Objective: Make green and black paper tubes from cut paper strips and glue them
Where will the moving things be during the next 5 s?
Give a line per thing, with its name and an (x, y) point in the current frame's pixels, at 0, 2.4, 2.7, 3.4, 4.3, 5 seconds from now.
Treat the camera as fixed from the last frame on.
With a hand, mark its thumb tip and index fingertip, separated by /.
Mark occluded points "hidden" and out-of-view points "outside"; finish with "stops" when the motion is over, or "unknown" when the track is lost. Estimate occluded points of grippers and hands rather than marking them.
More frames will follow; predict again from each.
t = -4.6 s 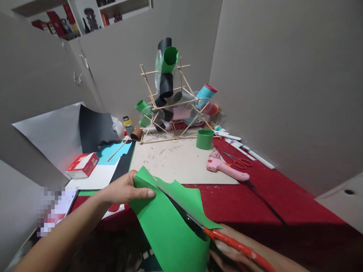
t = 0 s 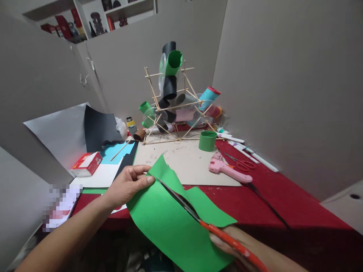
scissors with orange and green handles: (207, 226) hidden (182, 183) (167, 153) (159, 154) (156, 153)
green paper strip: (173, 230) (162, 211) (156, 204) (150, 168) (154, 172) (153, 172)
irregular green paper sheet: (196, 199) hidden (165, 166) (170, 137) (158, 143) (158, 143)
left hand: (156, 179)/(159, 174) (149, 167)/(155, 162) (148, 166)/(154, 162) (136, 155)/(137, 154) stops

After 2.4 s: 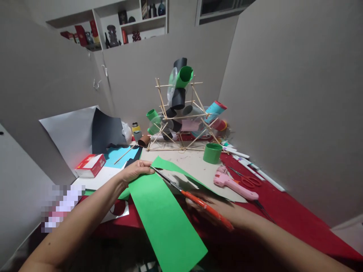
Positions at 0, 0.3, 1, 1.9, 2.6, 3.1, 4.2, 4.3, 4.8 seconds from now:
scissors with orange and green handles: hidden (180, 190) (162, 158) (155, 157) (153, 155) stops
green paper strip: (167, 221) (160, 213) (154, 175) (158, 179) stops
irregular green paper sheet: hidden (183, 176) (187, 147) (177, 151) stops
pink hot glue gun: (231, 184) (231, 184) (231, 184) (231, 184) hidden hidden (237, 174) (247, 173) (242, 175)
left hand: (156, 173)/(162, 169) (154, 172)/(160, 169) (142, 160)/(143, 160) (144, 161)/(145, 159) (143, 160)/(144, 158) (142, 161)/(142, 156) (146, 162)/(144, 159) stops

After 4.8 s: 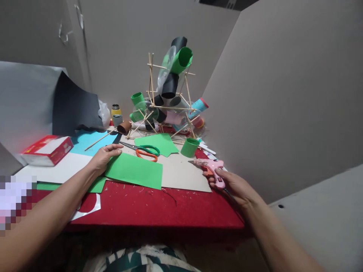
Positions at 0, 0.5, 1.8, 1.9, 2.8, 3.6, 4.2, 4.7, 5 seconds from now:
green paper strip: (135, 171) (138, 171) (149, 185) (150, 186) (145, 195) (147, 180) (150, 169) (149, 168) (150, 171)
left hand: (125, 152)/(123, 148) (126, 152)/(125, 147) (146, 159)/(146, 162) (147, 161)/(148, 163) (141, 152)/(143, 159) (146, 161)/(147, 166) (147, 168)/(149, 168) (146, 166)/(148, 167) (147, 165)/(149, 165)

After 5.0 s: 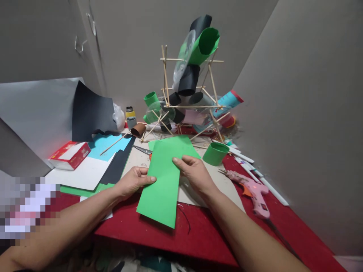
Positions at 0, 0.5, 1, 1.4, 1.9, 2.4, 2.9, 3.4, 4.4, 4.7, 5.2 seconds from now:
green paper strip: (162, 184) (174, 179) (171, 166) (163, 170) (159, 171) (155, 163) (164, 160) (158, 167) (148, 170) (156, 168) (156, 170)
left hand: (158, 178)/(162, 176) (156, 184)/(164, 171) (158, 178)/(154, 191) (154, 173)/(148, 178) (145, 163)/(151, 167) (147, 164)/(150, 165) (146, 164)/(146, 156) (152, 171)/(151, 177) (150, 181)/(136, 189) (150, 177)/(140, 190) (151, 178)/(141, 189)
right hand: (175, 157)/(177, 164) (181, 154)/(181, 157) (178, 160)/(176, 154) (178, 166)/(169, 161) (178, 168)/(163, 167) (181, 157)/(176, 155) (170, 163)/(179, 173) (165, 171)/(170, 176) unknown

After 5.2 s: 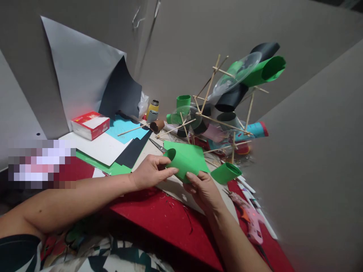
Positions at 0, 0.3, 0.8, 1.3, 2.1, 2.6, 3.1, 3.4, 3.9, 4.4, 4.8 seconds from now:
green paper strip: (183, 165) (181, 162) (181, 162) (183, 160) (185, 160) (194, 156) (195, 154) (187, 159) (179, 156) (185, 169) (197, 160)
left hand: (178, 170)/(164, 177) (177, 166)/(169, 172) (177, 159)/(172, 167) (178, 157)/(172, 166) (178, 158)/(171, 166) (173, 150)/(172, 151) (170, 146)/(169, 148) (180, 161)/(177, 160) (174, 153)/(171, 154) (178, 159)/(171, 164) (172, 148)/(171, 146)
right hand: (187, 173)/(186, 177) (186, 173)/(185, 176) (186, 171)/(190, 185) (192, 171)/(188, 179) (194, 168)/(191, 177) (204, 163)/(203, 171) (210, 163)/(207, 169) (195, 166)/(192, 174) (214, 161)/(208, 162) (199, 174)/(190, 171) (206, 163)/(200, 164)

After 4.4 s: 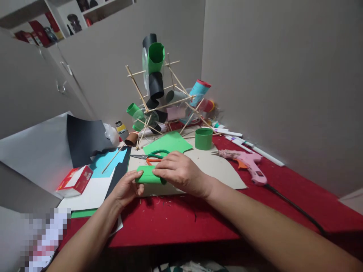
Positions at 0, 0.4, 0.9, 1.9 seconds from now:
green paper strip: (151, 175) (155, 160) (146, 175) (147, 173)
left hand: (143, 170)/(143, 176) (133, 164)/(136, 161) (146, 177)/(149, 174) (144, 176)/(144, 176)
right hand: (159, 173)/(152, 174) (162, 159)/(161, 162) (157, 166)/(158, 174) (160, 168)/(162, 176)

